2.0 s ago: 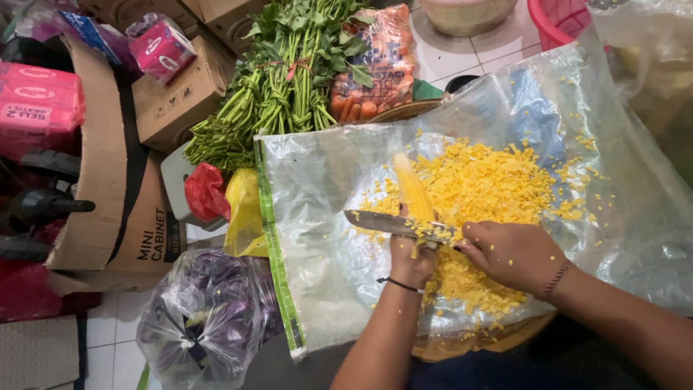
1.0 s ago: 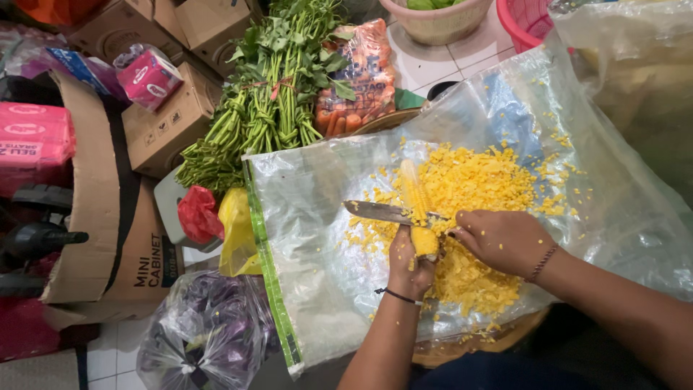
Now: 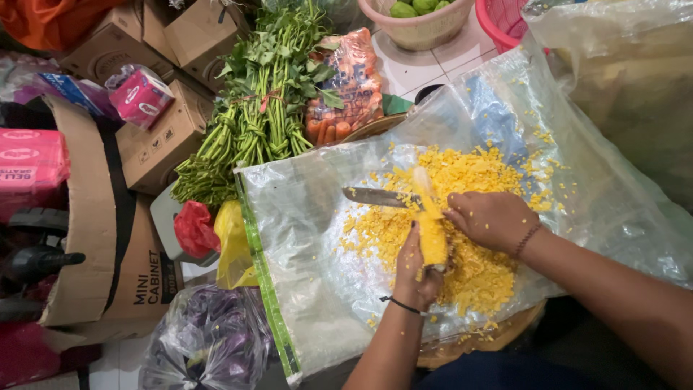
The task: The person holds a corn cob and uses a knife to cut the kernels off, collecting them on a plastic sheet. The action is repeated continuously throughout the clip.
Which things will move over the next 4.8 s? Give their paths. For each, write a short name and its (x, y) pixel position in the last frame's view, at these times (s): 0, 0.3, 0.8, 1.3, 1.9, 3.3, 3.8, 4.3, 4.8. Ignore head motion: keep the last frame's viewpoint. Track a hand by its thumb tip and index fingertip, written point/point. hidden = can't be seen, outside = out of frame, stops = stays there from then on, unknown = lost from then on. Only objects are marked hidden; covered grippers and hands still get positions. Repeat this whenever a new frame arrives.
yellow corn cob: (429, 219) (422, 218) (416, 218) (373, 215) (400, 217) (394, 208) (409, 210) (416, 212) (410, 210)
large metal knife: (402, 200) (406, 201) (403, 192) (380, 259) (379, 250) (382, 238) (389, 221) (395, 208) (398, 198)
left hand: (414, 223)/(431, 221) (408, 222)/(425, 219) (406, 223)/(422, 220) (359, 219)/(378, 216) (385, 225)/(399, 219) (380, 223)/(397, 218) (395, 222)/(414, 219) stops
right hand: (449, 216)/(459, 212) (453, 214)/(462, 211) (448, 209)/(461, 205) (444, 268)/(446, 258) (434, 261)/(442, 252) (443, 252)/(447, 241) (445, 237)/(453, 228) (449, 223)/(457, 214) (452, 216)/(460, 209)

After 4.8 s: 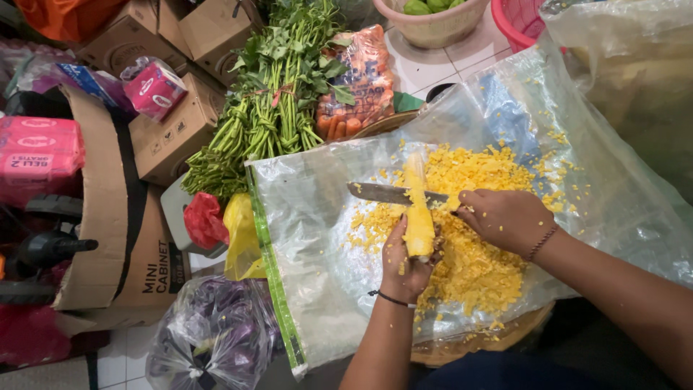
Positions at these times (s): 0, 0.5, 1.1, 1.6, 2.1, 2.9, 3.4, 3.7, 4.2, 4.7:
yellow corn cob: (418, 209) (432, 215) (392, 203) (411, 209) (421, 213) (425, 211) (433, 212) (445, 217) (429, 215) (412, 206)
large metal knife: (406, 196) (411, 193) (395, 240) (390, 234) (398, 212) (404, 199) (405, 193) (405, 188) stops
left hand: (404, 217)/(424, 217) (417, 220)/(436, 221) (374, 218)/(391, 211) (398, 224)/(416, 220) (408, 224)/(426, 219) (409, 221)/(427, 217) (418, 222)/(436, 218) (431, 226)/(448, 223) (417, 223)/(435, 220) (419, 224)/(407, 209)
right hand: (460, 215)/(468, 209) (460, 211)/(471, 203) (462, 250)/(463, 241) (446, 248)/(455, 238) (449, 228)/(463, 224) (450, 216)/(465, 213) (451, 206)/(464, 201) (450, 202)/(462, 196) (452, 203)/(463, 197) (460, 205)/(470, 204)

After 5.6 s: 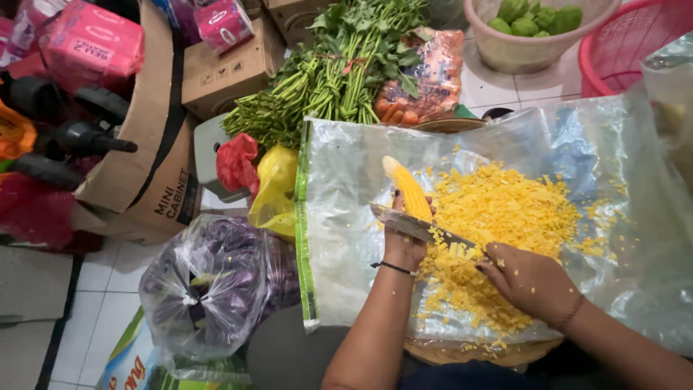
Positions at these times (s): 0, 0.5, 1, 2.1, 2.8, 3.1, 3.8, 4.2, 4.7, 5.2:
yellow corn cob: (412, 196) (422, 206) (433, 213) (454, 217) (468, 227) (472, 224) (465, 217) (430, 210) (442, 221) (449, 225)
large metal knife: (426, 232) (419, 241) (427, 240) (439, 220) (453, 198) (457, 193) (469, 184) (421, 252) (413, 234) (426, 217)
left hand: (397, 191)/(412, 190) (410, 202)/(427, 205) (423, 210)/(436, 211) (443, 220)/(459, 221) (456, 224)/(470, 225) (459, 227)/(475, 227) (451, 220)/(467, 218) (413, 208)/(432, 209) (429, 223)/(442, 222) (438, 227)/(455, 225)
right hand: (482, 268)/(489, 257) (475, 270)/(485, 262) (479, 269)/(487, 261) (491, 249)/(500, 246) (501, 229)/(509, 224) (504, 224)/(514, 221) (520, 217)/(526, 214) (480, 282)/(488, 274) (468, 266)/(476, 259) (477, 250)/(485, 246)

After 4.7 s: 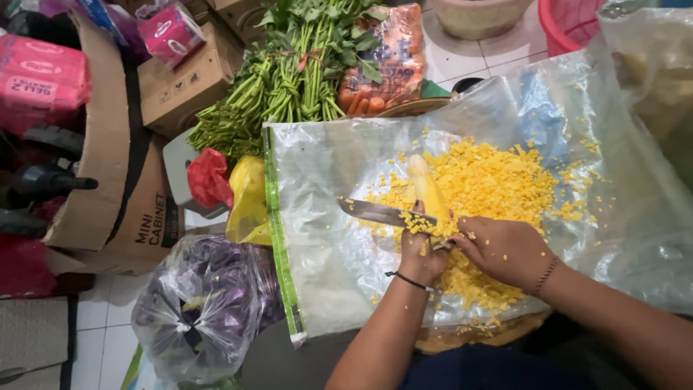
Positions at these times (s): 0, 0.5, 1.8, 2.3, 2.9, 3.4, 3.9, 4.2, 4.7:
yellow corn cob: (429, 198) (436, 202) (395, 193) (404, 197) (417, 199) (420, 197) (437, 199) (450, 205) (456, 208)
large metal knife: (398, 218) (409, 198) (397, 238) (396, 237) (393, 232) (404, 221) (414, 199) (420, 184) (423, 179)
left hand: (417, 203)/(430, 199) (425, 206)/(442, 201) (377, 195)/(401, 193) (387, 198)/(413, 199) (401, 205)/(419, 198) (407, 205)/(424, 200) (427, 204)/(445, 202) (436, 204)/(458, 205) (439, 207)/(459, 208)
right hand: (456, 242)/(464, 233) (463, 225)/(472, 219) (459, 258)/(465, 248) (459, 256)/(468, 249) (452, 250)/(463, 243) (467, 243)/(470, 230) (472, 221)/(475, 211) (472, 207)/(479, 199) (476, 201)/(483, 192)

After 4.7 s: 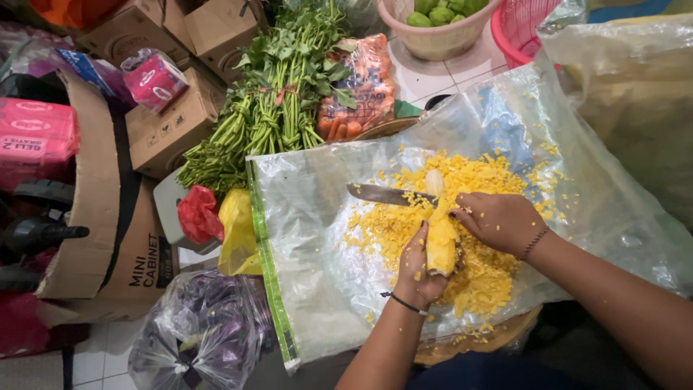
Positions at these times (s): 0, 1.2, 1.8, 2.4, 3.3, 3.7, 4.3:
yellow corn cob: (440, 223) (408, 217) (409, 216) (423, 219) (426, 222) (419, 221) (394, 216)
large metal knife: (405, 198) (381, 243) (383, 233) (393, 214) (402, 207) (404, 202) (380, 259)
left hand: (424, 225)/(442, 223) (397, 223)/(410, 219) (393, 219)/(413, 215) (414, 227)/(430, 224) (410, 223)/(432, 226) (405, 224)/(418, 219) (379, 222)/(397, 216)
right hand: (456, 214)/(462, 206) (436, 260)/(444, 250) (437, 246)/(447, 238) (445, 231)/(455, 224) (453, 220)/(463, 215) (455, 216)/(466, 210) (439, 269)/(450, 262)

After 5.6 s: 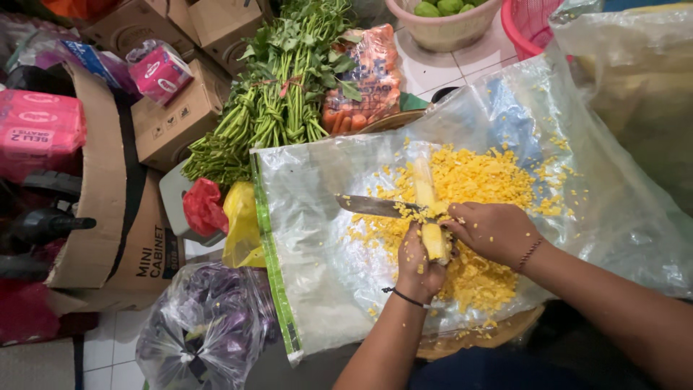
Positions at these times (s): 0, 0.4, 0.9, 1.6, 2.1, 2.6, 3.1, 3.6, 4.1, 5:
yellow corn cob: (430, 210) (398, 201) (414, 206) (420, 208) (394, 208) (385, 214) (401, 218) (406, 218) (410, 217) (419, 216)
large metal knife: (395, 209) (395, 238) (395, 225) (402, 212) (402, 218) (390, 254) (387, 251) (393, 240) (399, 228) (408, 199)
left hand: (415, 222)/(431, 221) (383, 213)/(399, 206) (398, 217)/(415, 214) (410, 219)/(426, 216) (388, 214)/(402, 210) (372, 208)/(391, 210) (391, 214)/(406, 212) (397, 220)/(409, 219) (399, 219)/(411, 217) (409, 215)/(424, 215)
right hand: (447, 225)/(455, 216) (452, 252)/(456, 243) (449, 239)/(458, 232) (452, 225)/(463, 220) (463, 241)/(463, 231) (447, 271)/(452, 258) (442, 267)/(449, 255) (446, 258)/(455, 250) (451, 246)/(456, 237) (458, 223)/(467, 222)

